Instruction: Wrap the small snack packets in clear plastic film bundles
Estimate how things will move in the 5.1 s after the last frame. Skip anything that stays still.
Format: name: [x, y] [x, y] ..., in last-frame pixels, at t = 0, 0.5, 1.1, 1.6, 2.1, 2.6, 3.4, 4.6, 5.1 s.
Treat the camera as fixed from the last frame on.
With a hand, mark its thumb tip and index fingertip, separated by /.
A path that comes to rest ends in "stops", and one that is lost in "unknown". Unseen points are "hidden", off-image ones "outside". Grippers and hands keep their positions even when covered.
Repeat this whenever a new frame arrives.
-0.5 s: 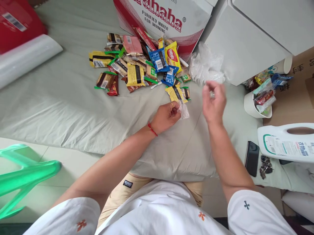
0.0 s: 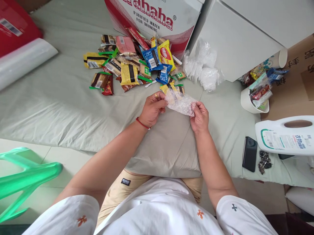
clear plastic film sheet: [181, 103] [174, 102] [170, 111] [174, 119] [175, 120] [178, 117] [182, 114] [184, 99] [172, 99]
left hand: [170, 102]/[165, 101] [174, 96]/[173, 105] [173, 100]/[167, 101] [179, 109]/[174, 108] [179, 112]/[173, 111] [177, 112]/[172, 110] [174, 104]/[167, 106] [187, 127]/[184, 121] [179, 114]/[183, 115]
right hand: [193, 103]/[193, 104] [178, 113]/[177, 112] [174, 120]/[170, 122] [182, 110]/[180, 114] [186, 107]/[182, 112] [188, 108]/[186, 112] [198, 103]/[198, 109] [191, 104]/[192, 104] [180, 112]/[180, 106]

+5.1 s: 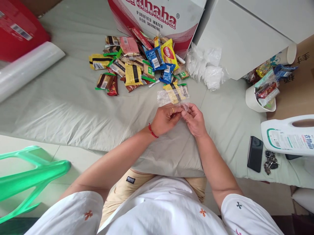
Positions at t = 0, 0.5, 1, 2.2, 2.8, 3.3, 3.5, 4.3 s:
clear plastic film sheet: [175, 99] [175, 99] [177, 102] [183, 102] [197, 106] [193, 123] [198, 122] [192, 119]
left hand: [183, 114]/[187, 115] [185, 112]/[181, 112] [183, 108]/[178, 109] [161, 91]/[158, 91] [156, 89]/[151, 91] [170, 99]/[166, 85] [184, 132]/[189, 103] [179, 107]/[175, 113]
right hand: [184, 112]/[184, 106] [192, 106]/[189, 111] [191, 108]/[191, 112] [205, 123]/[220, 108] [210, 127]/[206, 125] [208, 143]/[202, 140] [211, 142]/[206, 139] [224, 141]/[225, 140]

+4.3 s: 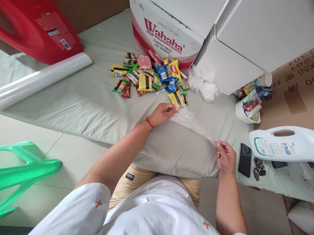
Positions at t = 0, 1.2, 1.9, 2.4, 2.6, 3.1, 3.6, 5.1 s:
clear plastic film sheet: [190, 122] [184, 130] [182, 134] [178, 135] [176, 134] [175, 137] [177, 140] [185, 145]
left hand: [181, 109]/[176, 115] [183, 112]/[180, 113] [184, 121]/[180, 122] [178, 128]/[178, 131] [174, 129]/[175, 131] [172, 131]/[172, 134] [175, 134]/[174, 136] [179, 137]/[174, 145]
right hand: [217, 143]/[217, 143] [191, 122]/[193, 124] [188, 125]/[184, 122] [177, 130]/[176, 126] [180, 126]/[178, 127] [179, 126]/[179, 128] [175, 130]/[176, 131] [195, 126]/[196, 128]

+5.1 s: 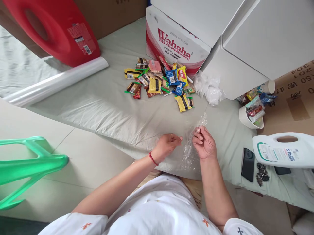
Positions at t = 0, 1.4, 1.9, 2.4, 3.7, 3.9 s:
clear plastic film sheet: [191, 145] [193, 148] [190, 144] [189, 140] [186, 129] [184, 126]
left hand: [186, 137]/[180, 145] [193, 141]/[187, 144] [185, 133]/[182, 137] [179, 131]/[177, 135] [158, 122]/[154, 125] [154, 122]/[151, 121]
right hand: [202, 127]/[202, 130] [208, 130]/[209, 130] [209, 134]/[202, 138] [191, 133]/[192, 137] [212, 140]/[212, 143] [207, 139]/[208, 142]

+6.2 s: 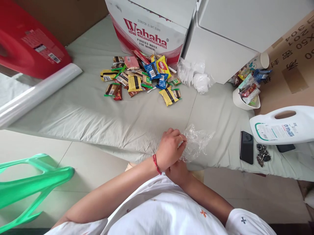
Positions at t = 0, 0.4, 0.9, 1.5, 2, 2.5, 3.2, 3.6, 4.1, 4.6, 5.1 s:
clear plastic film sheet: [196, 142] [181, 142] [180, 144] [163, 136] [171, 136] [166, 134] stops
yellow snack packet with black stripe: [169, 97] [169, 97] [169, 97] [169, 97] [169, 97] [169, 97] [171, 96] [179, 80] [163, 132] stops
brown snack packet with green ends: [177, 94] [177, 94] [177, 94] [177, 94] [177, 94] [177, 94] [177, 92] [188, 78] [173, 120] [183, 101] [175, 90]
left hand: [184, 141]/[186, 144] [164, 127]/[165, 132] [162, 135]/[164, 139] [131, 114]/[127, 110] [160, 118]/[160, 111] [155, 117]/[154, 106] stops

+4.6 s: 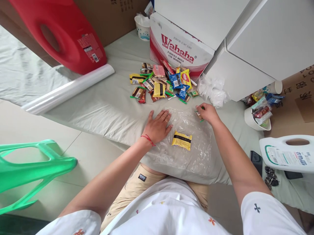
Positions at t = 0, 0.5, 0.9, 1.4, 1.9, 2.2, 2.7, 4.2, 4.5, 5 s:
yellow snack packet with black stripe: [159, 89] [160, 89] [170, 98] [181, 137] [182, 135] [180, 138] stops
brown snack packet with green ends: [201, 113] [195, 101] stops
green-edged cracker packet with dark stripe: [184, 99] [184, 99] [184, 99] [184, 99] [184, 99] [184, 99] [184, 99] [181, 140] [183, 137] [183, 138]
right hand: [196, 106]/[198, 110] [159, 89]/[168, 83] [169, 104]/[172, 92] [183, 146]/[180, 131] [183, 143]/[180, 129] [181, 139]/[180, 125] [181, 102]/[186, 94] [184, 147]/[181, 134] [184, 145]/[184, 133] [192, 119]/[192, 110]

